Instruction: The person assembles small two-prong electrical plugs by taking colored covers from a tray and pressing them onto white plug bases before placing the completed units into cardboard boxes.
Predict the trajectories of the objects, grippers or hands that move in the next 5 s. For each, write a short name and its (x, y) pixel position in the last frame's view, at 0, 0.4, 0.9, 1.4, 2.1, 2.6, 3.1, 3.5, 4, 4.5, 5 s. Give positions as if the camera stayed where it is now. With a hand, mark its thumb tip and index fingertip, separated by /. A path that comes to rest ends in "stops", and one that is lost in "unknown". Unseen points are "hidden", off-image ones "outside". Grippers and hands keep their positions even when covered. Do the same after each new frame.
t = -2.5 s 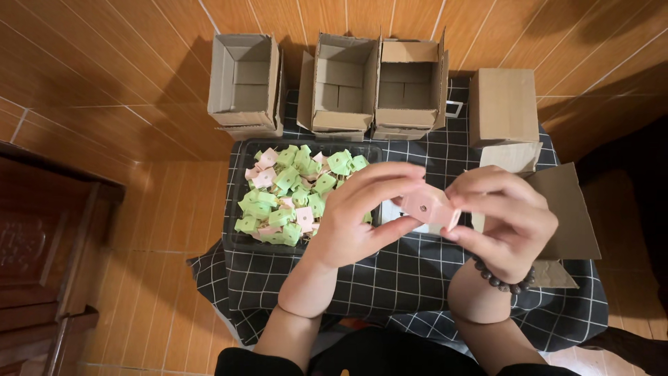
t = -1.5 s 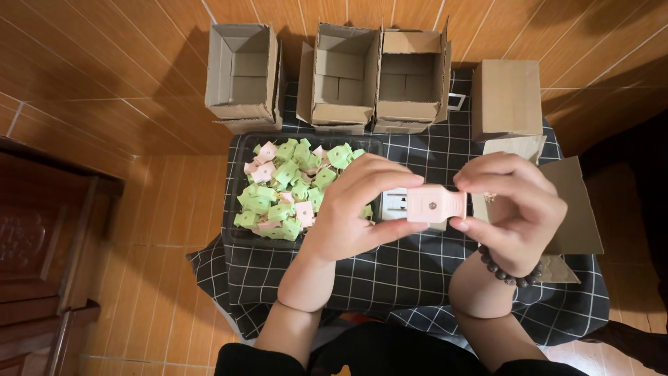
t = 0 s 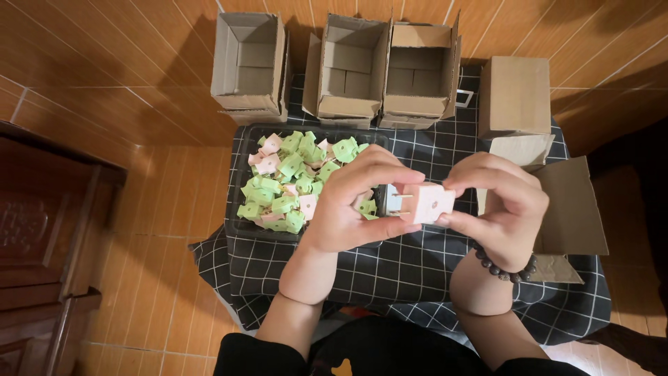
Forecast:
pink two-prong plug: (429, 204) (412, 198) (420, 182) (431, 194) (423, 186) (416, 179) (420, 184) (424, 187) (427, 191) (441, 269) (557, 189)
left hand: (418, 226)/(420, 177) (428, 223)/(429, 175) (426, 197)/(423, 159) (428, 203)/(422, 193) (442, 196)/(437, 194) (409, 181)/(425, 180) (420, 192)/(423, 187) (422, 190)/(418, 189) (426, 206)/(419, 182) (435, 277)/(439, 237) (427, 292)/(431, 259)
right hand: (437, 218)/(450, 188) (418, 212)/(434, 183) (394, 231)/(405, 206) (418, 216)/(446, 177) (421, 215)/(442, 181) (424, 217)/(442, 180) (422, 215)/(442, 177) (420, 215)/(441, 177) (423, 214)/(444, 180) (433, 292)/(441, 256) (556, 206)/(562, 182)

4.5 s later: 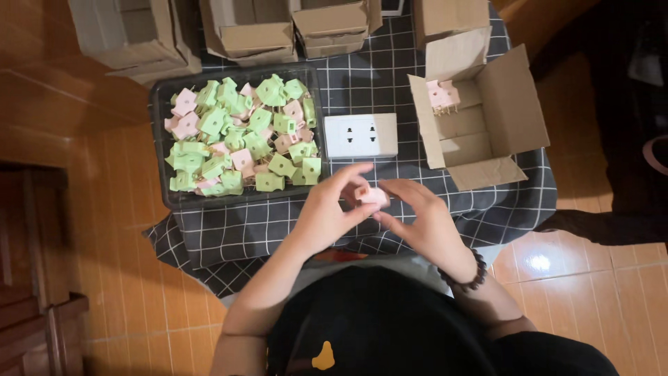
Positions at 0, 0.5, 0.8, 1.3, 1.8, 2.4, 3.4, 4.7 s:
pink two-prong plug: (372, 196) (482, 84) (462, 87) (454, 87) (439, 97) (439, 97) hidden hidden
pink two-prong plug: (293, 111) (293, 111) (293, 111) (293, 111) (293, 111) (301, 115) (360, 122) (373, 135)
left hand: (374, 206)/(370, 164) (369, 222)/(368, 189) (371, 226)/(375, 208) (365, 222)/(370, 215) (261, 133)/(262, 135) (299, 128)/(303, 111) (308, 136)/(321, 115) (341, 125)/(328, 90)
right hand: (376, 221)/(379, 183) (485, 104)/(488, 75) (464, 86)/(470, 95) (459, 92)/(462, 95) (350, 209)/(355, 209) (353, 209)/(359, 212) (351, 160)/(370, 79) (359, 174)/(365, 128)

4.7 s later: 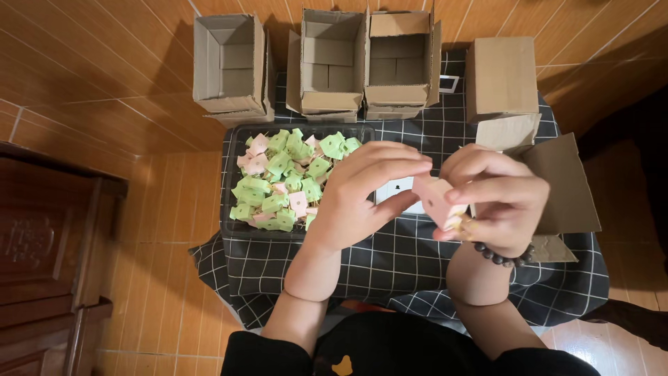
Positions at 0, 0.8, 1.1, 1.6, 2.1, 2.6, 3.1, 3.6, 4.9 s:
pink two-prong plug: (438, 200) (431, 194) (438, 205) (420, 176) (422, 187) (417, 192) (415, 191) (415, 197) (423, 182)
left hand: (428, 193)/(427, 167) (427, 222)/(422, 174) (437, 223)/(425, 181) (413, 190)/(406, 155) (414, 219)/(395, 171) (412, 191)/(409, 170) (405, 215)/(392, 166) (420, 231)/(398, 182) (401, 197)/(398, 160)
right hand: (438, 237)/(451, 200) (431, 203)/(431, 158) (426, 205)/(417, 178) (432, 210)/(447, 140) (436, 219)/(440, 176) (404, 230)/(417, 205) (422, 207)/(438, 179) (420, 211)/(415, 179) (433, 218)/(439, 183)

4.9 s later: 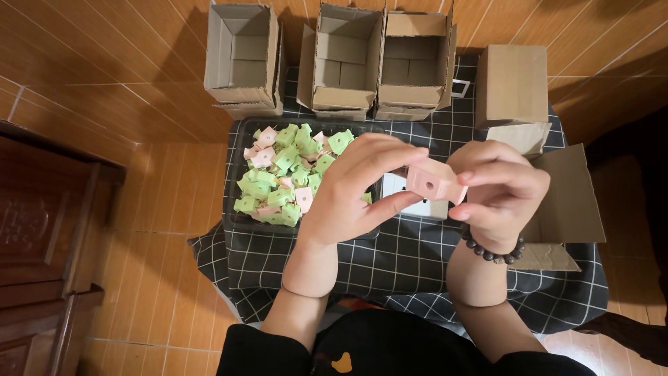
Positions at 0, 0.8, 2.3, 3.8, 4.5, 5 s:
pink two-prong plug: (435, 182) (421, 192) (409, 188) hidden (437, 191) (446, 182)
left hand: (421, 193)/(422, 155) (425, 207)/(425, 166) (403, 192)/(400, 179) (431, 190)/(437, 187) (431, 198)/(428, 185) (451, 196)/(437, 179)
right hand: (450, 215)/(458, 181) (431, 192)/(419, 160) (413, 211)/(440, 164) (417, 210)/(440, 170) stops

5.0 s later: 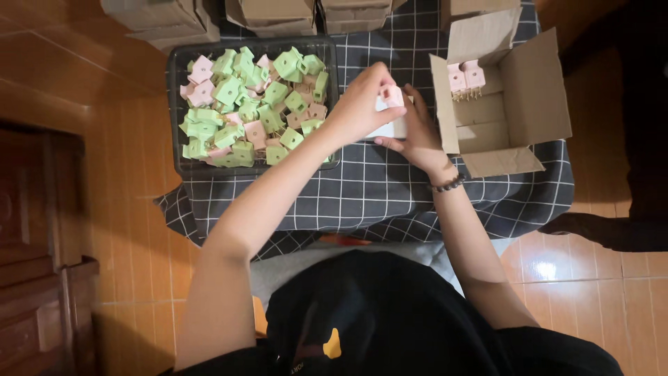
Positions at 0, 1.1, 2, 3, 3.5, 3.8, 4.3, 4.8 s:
pink two-prong plug: (391, 97) (513, 80) (491, 73) (453, 88) (453, 88) (453, 88) hidden hidden
pink two-prong plug: (255, 134) (255, 134) (255, 134) (255, 134) (256, 134) (275, 97) (440, 104) (380, 80)
left hand: (403, 114)/(386, 97) outside outside unknown
right hand: (375, 138)/(398, 91) (514, 80)/(529, 71) (506, 78)/(508, 85) (258, 138)/(249, 127) (252, 155)/(242, 126) (263, 120)/(255, 91) (478, 82)/(400, 64) (420, 62)/(398, 26)

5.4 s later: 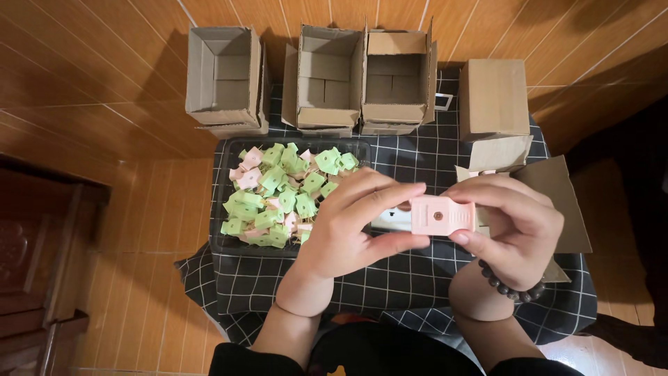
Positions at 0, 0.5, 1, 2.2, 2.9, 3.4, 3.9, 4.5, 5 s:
pink two-prong plug: (441, 216) (431, 215) (429, 215) (421, 225) (428, 213) (428, 214) (430, 226) (428, 217) (429, 228)
left hand: (426, 235)/(421, 184) (423, 215)/(420, 182) (414, 242)/(405, 192) (422, 240)/(424, 206) (426, 222)/(425, 181) (423, 225)/(424, 185) (411, 251)/(409, 209) (401, 211)/(407, 187) (411, 250)/(406, 202)
right hand: (452, 228)/(458, 193) (437, 233)/(446, 213) (447, 234)/(450, 201) (422, 218)/(418, 192) (432, 240)/(448, 197) (434, 240)/(453, 199) (448, 256)/(452, 204) (432, 239)/(456, 206) (443, 249)/(451, 202)

